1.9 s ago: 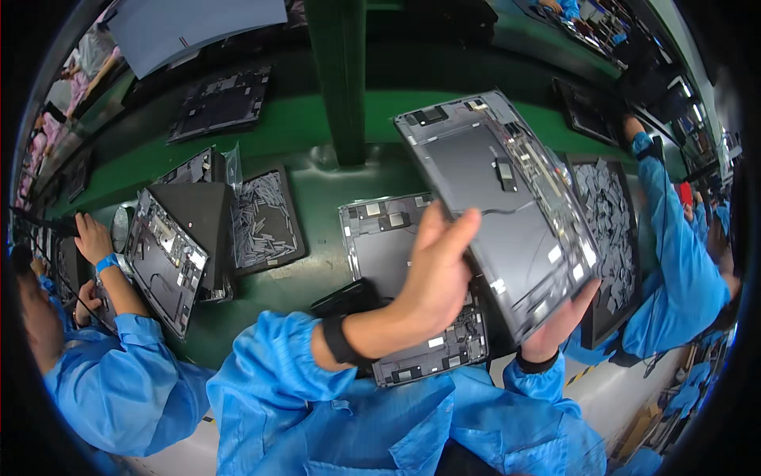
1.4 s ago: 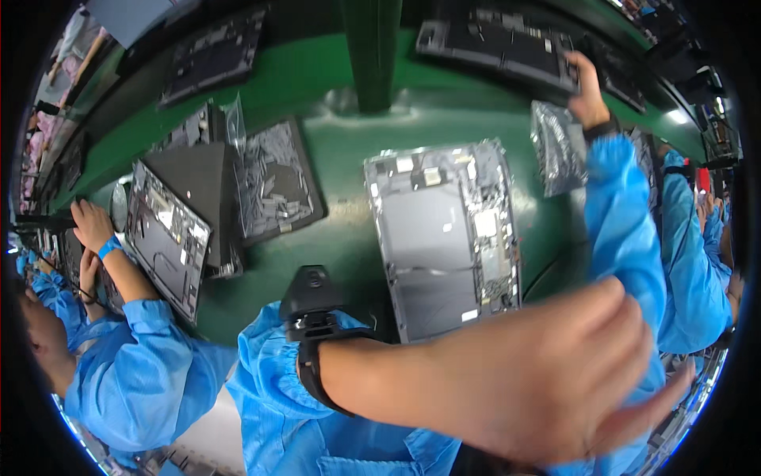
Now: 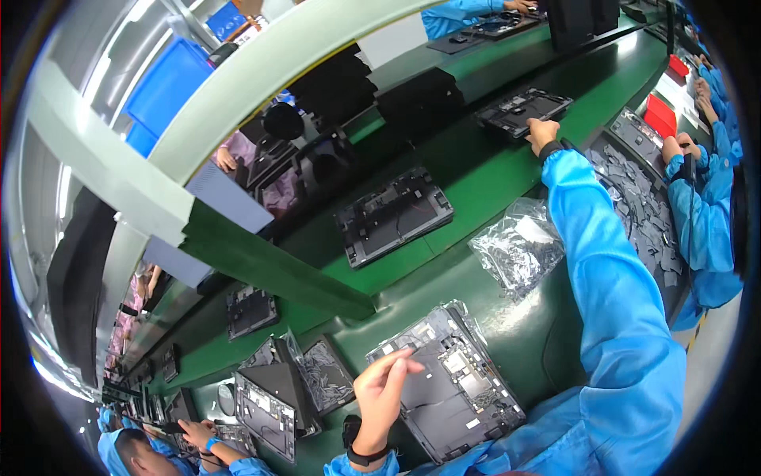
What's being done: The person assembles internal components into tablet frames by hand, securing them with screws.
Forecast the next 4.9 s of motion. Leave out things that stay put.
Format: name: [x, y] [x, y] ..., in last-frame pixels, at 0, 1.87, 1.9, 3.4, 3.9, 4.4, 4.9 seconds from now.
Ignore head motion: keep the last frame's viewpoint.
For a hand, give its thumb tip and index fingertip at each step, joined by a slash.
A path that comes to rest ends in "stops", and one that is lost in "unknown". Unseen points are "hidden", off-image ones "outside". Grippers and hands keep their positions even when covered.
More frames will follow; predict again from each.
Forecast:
open gray tablet frame: [523, 112] [434, 393] [434, 394] [427, 394] stops
small gray plastic strip: hidden hidden hidden hidden [332, 380] [326, 382] [377, 382]
left hand: [403, 362]/[409, 351] [420, 353]/[416, 320] [421, 356]/[418, 322] [332, 382]/[329, 380] [327, 386]/[325, 383] [323, 387]/[322, 386] [376, 387]/[368, 382]
right hand: [528, 118]/[540, 121] [500, 289]/[501, 285] [498, 289]/[499, 285] [442, 321]/[443, 316] [445, 325]/[443, 320] [438, 320]/[439, 313] [441, 318]/[440, 311]

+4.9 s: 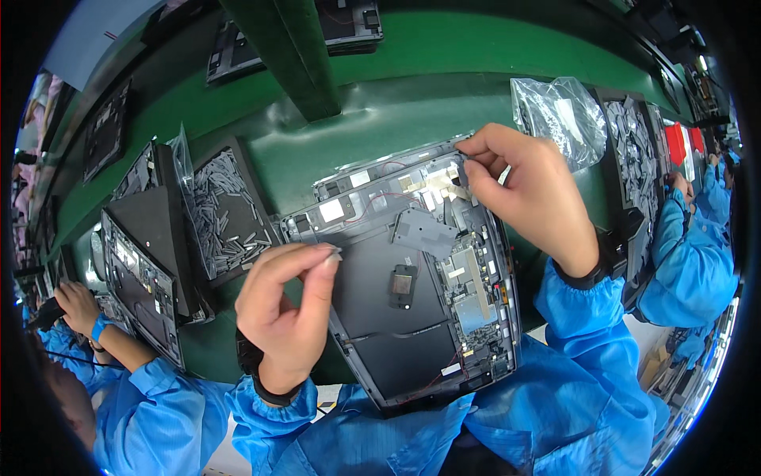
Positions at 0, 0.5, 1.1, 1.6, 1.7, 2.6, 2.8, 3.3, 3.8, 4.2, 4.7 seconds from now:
small gray plastic strip: [335, 253] [345, 258] [353, 259] [351, 253] [353, 253] [355, 251] [346, 252] [356, 255] [353, 254] [448, 249] [556, 124]
left hand: [329, 261]/[319, 250] [343, 262]/[332, 253] [349, 260]/[340, 255] [348, 257]/[340, 251] [349, 257]/[341, 251] [347, 255]/[342, 249] [341, 256]/[335, 250] [348, 261]/[343, 253] [340, 266]/[335, 255] [430, 275]/[406, 214] [422, 175]/[422, 157]
right hand: [474, 166]/[472, 153] [462, 168]/[466, 152] [467, 170]/[480, 163] [468, 174]/[475, 162] [468, 171]/[471, 153] [469, 175]/[475, 162] [464, 171]/[469, 154] [483, 179]/[474, 162] [501, 175]/[495, 146] [450, 274]/[446, 245] [556, 139]/[541, 123]

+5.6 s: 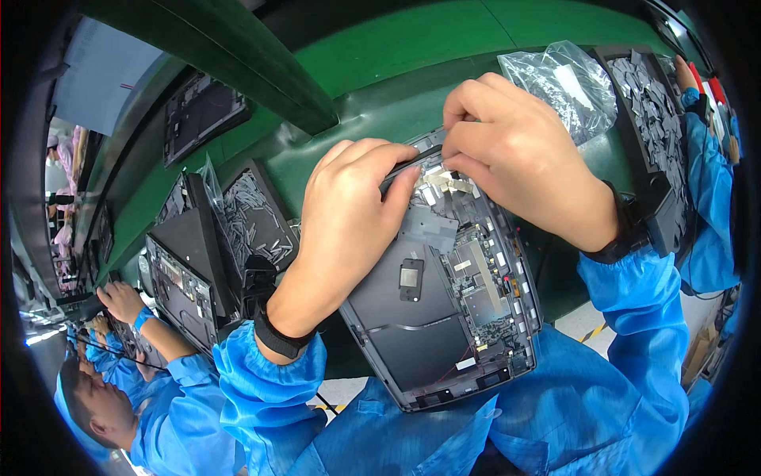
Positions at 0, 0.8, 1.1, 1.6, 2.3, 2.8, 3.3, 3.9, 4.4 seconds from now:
flat gray cover plate: [429, 228] [429, 228] [429, 228] [429, 228] [429, 228] [427, 226] [423, 222] [452, 200] [447, 168]
left hand: [406, 173]/[405, 153] [417, 173]/[413, 164] [414, 170]/[409, 163] [411, 174]/[406, 170] [410, 174]/[401, 181] [410, 238]/[386, 217] [418, 243]/[396, 215] [436, 199]/[430, 204] [416, 169]/[422, 150]
right hand: [461, 156]/[463, 150] [449, 150]/[452, 146] [451, 157]/[454, 149] [454, 161]/[450, 155] [454, 166]/[450, 155] [491, 179]/[485, 166] [478, 256]/[462, 238] [483, 244]/[468, 224] [474, 217]/[460, 194]

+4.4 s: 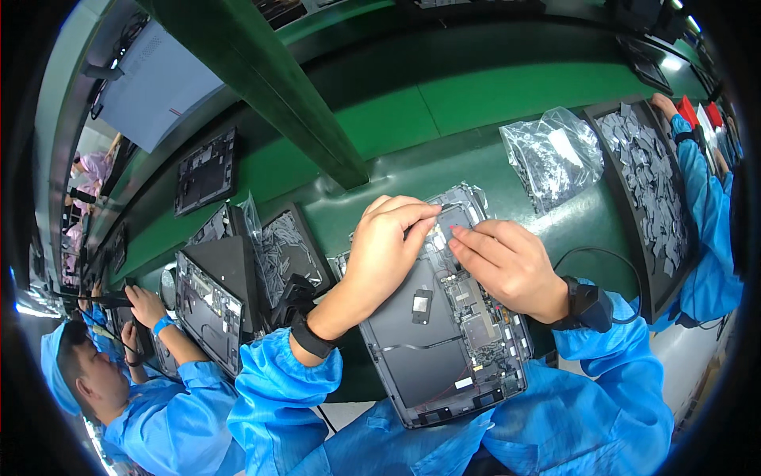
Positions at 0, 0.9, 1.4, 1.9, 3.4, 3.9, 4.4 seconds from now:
open gray tablet frame: [433, 309] [433, 309] [433, 315] [433, 315] [440, 68] [374, 89] [374, 89]
open gray tablet frame with foam pad: hidden hidden [594, 51] [594, 51] [594, 51] [594, 51] [564, 55]
left hand: [428, 223]/[434, 208] [421, 229]/[430, 211] [380, 340]/[374, 308] [375, 350]/[365, 314] [366, 274]/[374, 259] [346, 285]/[348, 275] [337, 295]/[330, 266]
right hand: [472, 261]/[461, 242] [457, 269]/[453, 242] [484, 262]/[491, 210] [484, 287]/[478, 251] [487, 53]/[480, 51] [540, 20]/[536, 18] [581, 77]/[596, 76]

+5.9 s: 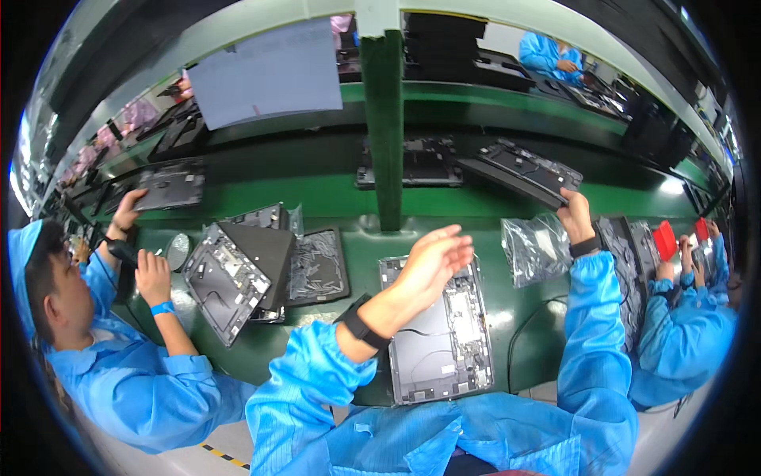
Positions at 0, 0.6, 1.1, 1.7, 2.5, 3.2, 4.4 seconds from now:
open gray tablet frame with foam pad: [528, 171] [442, 312] [424, 335] stops
flat gray cover plate: hidden [467, 235] [457, 268] [455, 325] [449, 314] stops
small gray plastic strip: hidden hidden hidden hidden hidden [332, 281] [407, 299]
tiny dark clip: hidden hidden hidden hidden hidden [508, 255] [471, 255]
left hand: [457, 238]/[457, 226] [396, 299]/[382, 273] [393, 319]/[377, 292] [407, 289]/[420, 272] [365, 286]/[364, 280] [327, 281]/[324, 280] [401, 303]/[399, 293]
right hand: [560, 188]/[559, 182] [565, 324]/[572, 300] [478, 285]/[468, 266] [479, 348]/[471, 335] [515, 258]/[517, 257] [512, 258]/[509, 251] [476, 260]/[470, 249]

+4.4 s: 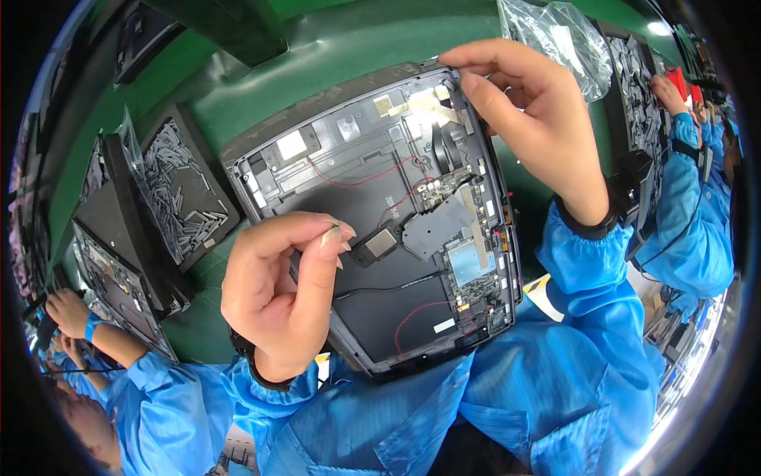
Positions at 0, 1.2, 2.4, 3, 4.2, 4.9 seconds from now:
small gray plastic strip: [337, 226] [336, 208] [411, 206] [436, 84] [398, 74] hidden
left hand: [328, 240]/[314, 224] [322, 223]/[319, 199] [377, 220]/[360, 161] [380, 91]/[409, 33] [379, 94]/[382, 85] [406, 251]/[393, 225]
right hand: [469, 85]/[449, 59] [466, 90]/[451, 73] [444, 206]/[436, 175] [454, 84]/[470, 74] [443, 92]/[454, 82] [459, 232]/[454, 197]

